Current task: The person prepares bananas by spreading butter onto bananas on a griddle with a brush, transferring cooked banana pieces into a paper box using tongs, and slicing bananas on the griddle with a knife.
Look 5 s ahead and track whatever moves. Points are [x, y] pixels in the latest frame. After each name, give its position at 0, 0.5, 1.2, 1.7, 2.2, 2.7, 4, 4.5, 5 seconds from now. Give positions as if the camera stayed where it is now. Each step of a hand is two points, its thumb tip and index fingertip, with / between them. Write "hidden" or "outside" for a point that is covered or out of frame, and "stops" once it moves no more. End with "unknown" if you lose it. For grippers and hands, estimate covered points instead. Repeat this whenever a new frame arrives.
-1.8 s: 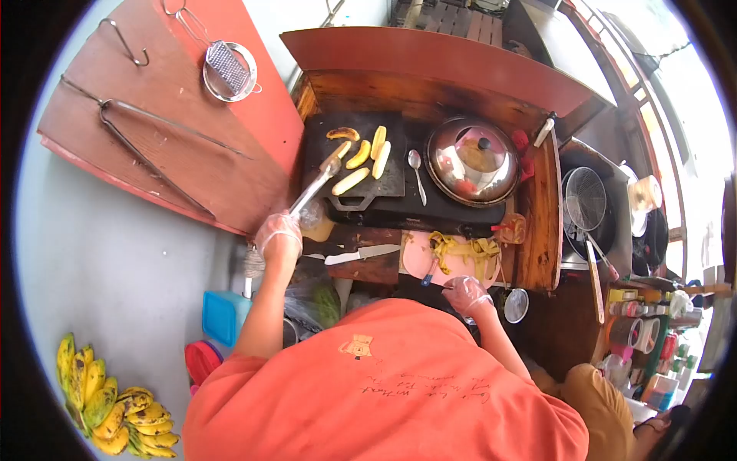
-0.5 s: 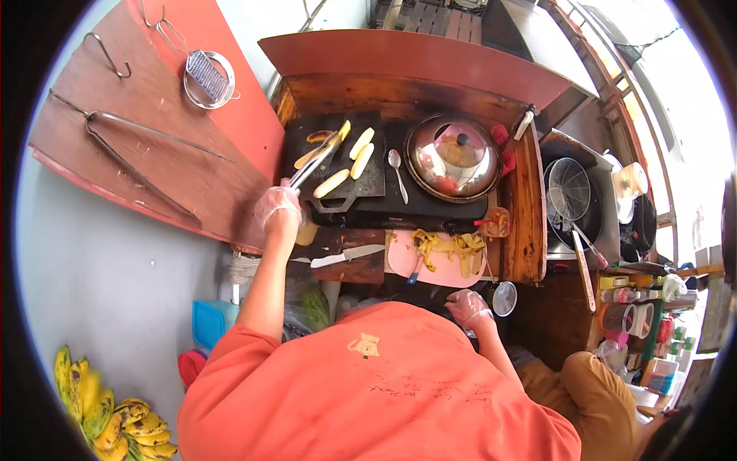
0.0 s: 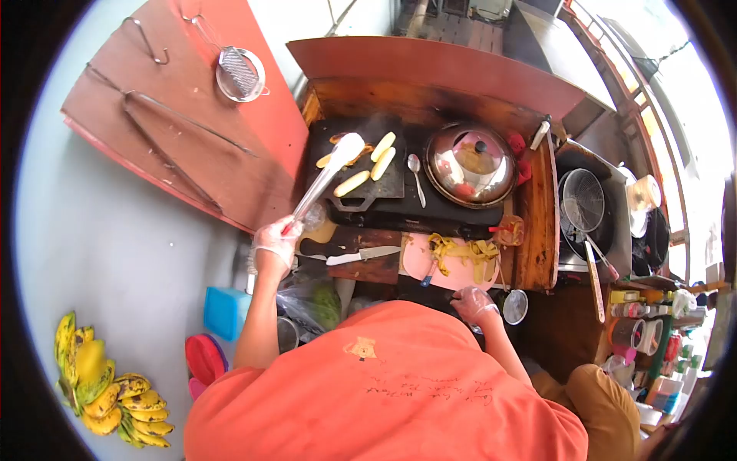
metal tongs with red grip: [322, 179] [274, 94] [218, 98] [214, 119] stops
left hand: [300, 225]/[295, 220] [196, 79]/[205, 72] [210, 102]/[222, 88] [484, 234]/[485, 228] [507, 231]/[505, 229] [506, 232]/[502, 233] [505, 230]/[500, 229] [502, 247]/[493, 254] [493, 239]/[492, 247]
right hand: [456, 304]/[458, 301] [449, 307]/[455, 299] [461, 314]/[467, 307] [488, 296]/[488, 294] [489, 240]/[487, 244] [510, 240]/[510, 240] [501, 243]/[503, 243] [505, 243]/[506, 243] [507, 243]/[504, 241]

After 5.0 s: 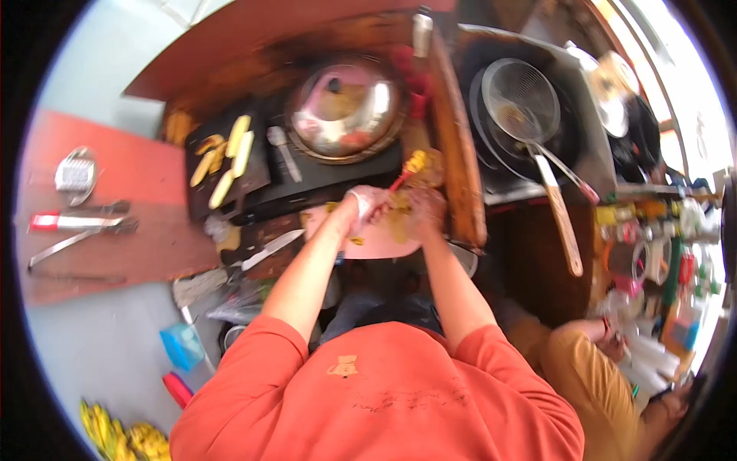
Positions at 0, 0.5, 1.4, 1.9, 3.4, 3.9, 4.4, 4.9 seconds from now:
red basting brush: [403, 177] [214, 154] [207, 177] [182, 195] [229, 172] [209, 175] [295, 179] hidden
left hand: [389, 192]/[388, 204] [196, 175]/[199, 171] [183, 197]/[188, 192] [169, 214]/[171, 213] [209, 190]/[212, 190] [196, 198]/[198, 191] [262, 209]/[268, 197] [412, 172]/[408, 173]
right hand: [422, 186]/[419, 184] [396, 210]/[398, 205] [449, 188]/[450, 183] [453, 191]/[452, 184] [452, 192]/[452, 185] [457, 193]/[457, 186] [423, 204]/[421, 207] [417, 186]/[415, 189]

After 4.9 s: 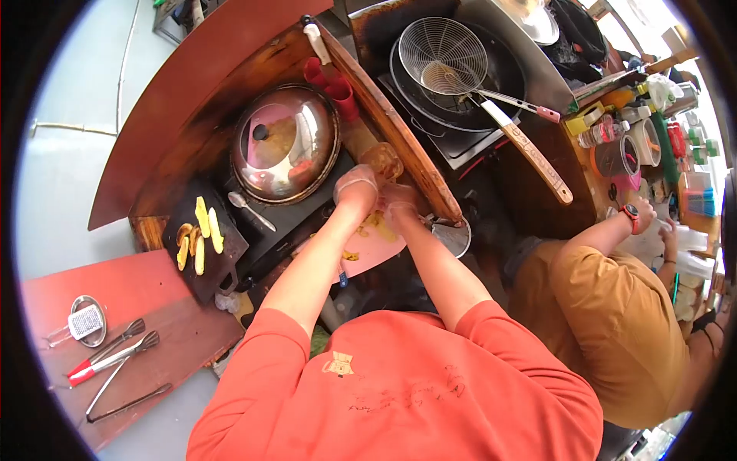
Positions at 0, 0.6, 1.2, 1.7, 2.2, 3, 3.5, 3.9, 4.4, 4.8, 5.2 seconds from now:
red basting brush: hidden hidden hidden [386, 170] [378, 166] [205, 245] [195, 284] [179, 261] [191, 269] [191, 265] [197, 304]
left hand: [369, 176]/[366, 177] [361, 187]/[363, 185] [386, 179]/[385, 177] [380, 169]/[383, 170] [376, 178]/[380, 180] [200, 267]/[204, 265] [199, 303]/[198, 300] [185, 278]/[188, 278] [198, 293]/[200, 288] [194, 286]/[196, 280] [201, 324]/[201, 318]
right hand: [382, 184]/[381, 187] [381, 186]/[380, 186] [377, 192]/[377, 193] [383, 179]/[382, 180] [379, 187]/[379, 187] [392, 200]/[389, 192] [405, 192]/[401, 184] [405, 190]/[403, 180] [409, 188]/[406, 180] [413, 186]/[410, 177] [413, 186]/[412, 177]

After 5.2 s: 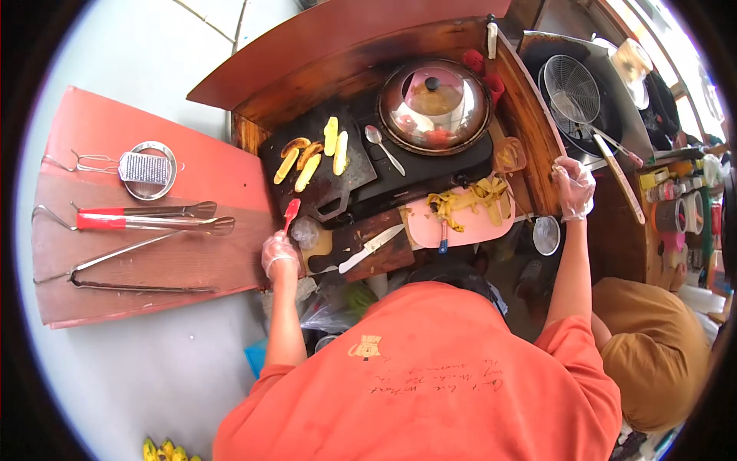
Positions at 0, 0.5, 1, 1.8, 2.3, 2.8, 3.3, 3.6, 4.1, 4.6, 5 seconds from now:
red basting brush: [289, 216] [301, 170] [316, 167] [320, 157] [321, 155] [289, 183] [302, 175] [288, 162] [286, 150] [290, 167] [277, 187]
left hand: [283, 238]/[285, 233] [300, 186]/[299, 186] [308, 189]/[309, 187] [316, 181]/[315, 178] [314, 183]/[315, 176] [283, 210]/[283, 203] [296, 199]/[296, 193] [285, 183]/[285, 181] [285, 171]/[286, 171] [294, 190]/[294, 192] [282, 209]/[282, 210]

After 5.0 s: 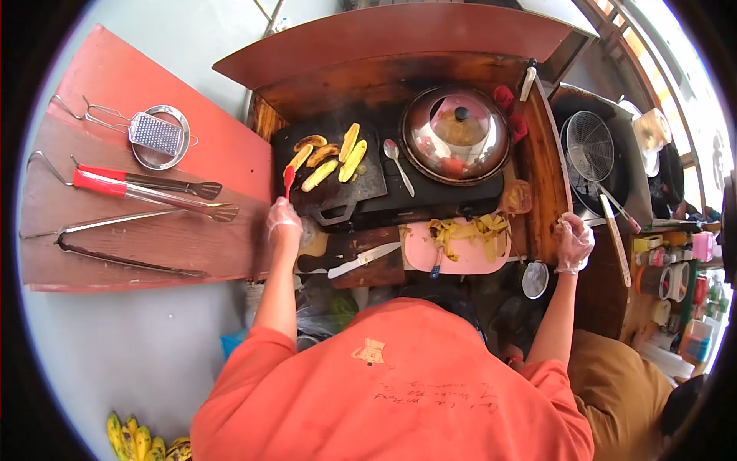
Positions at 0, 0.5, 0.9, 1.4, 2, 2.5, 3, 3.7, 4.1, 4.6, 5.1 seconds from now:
red basting brush: [288, 182] [315, 184] [297, 179] [310, 181] [513, 213] [500, 205] stops
left hand: [287, 205]/[286, 206] [307, 205]/[307, 202] [294, 189]/[292, 188] [303, 205]/[304, 203] [507, 220]/[504, 213] [497, 213]/[480, 196] [513, 241]/[511, 212] [561, 238]/[554, 213] [545, 232]/[539, 208] [480, 238]/[470, 226] [415, 275]/[417, 232]
right hand: [566, 221]/[566, 216] [566, 223]/[565, 217] [565, 223]/[565, 218] [564, 223]/[565, 219] [575, 222]/[571, 222] [575, 227]/[574, 229] [575, 226]/[571, 229] [575, 223]/[571, 228] [572, 227]/[573, 226] stops

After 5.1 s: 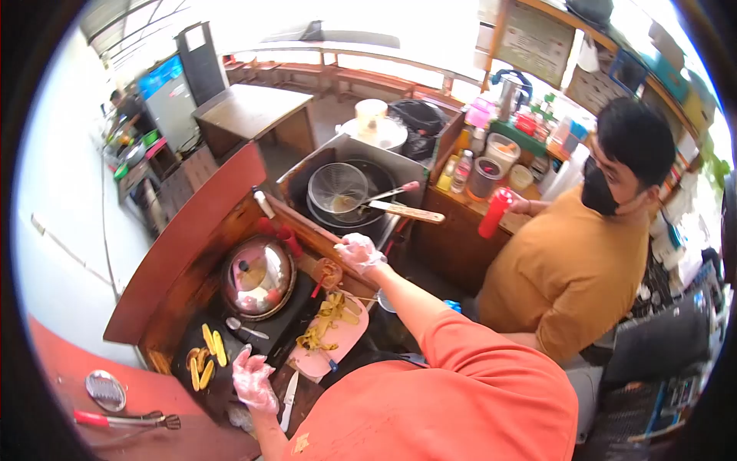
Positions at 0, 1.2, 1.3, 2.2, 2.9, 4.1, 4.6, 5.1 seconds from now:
metal tongs with red grip: [127, 421] [127, 421] [127, 421] [131, 418] [206, 376] [226, 396] [218, 405] [225, 403]
left hand: [263, 371]/[247, 350] [248, 367]/[241, 357] [247, 364]/[239, 353] [103, 423]/[103, 422] [189, 407]/[188, 404] [221, 422]/[221, 420] [220, 426]/[228, 431] [225, 428]/[234, 431]

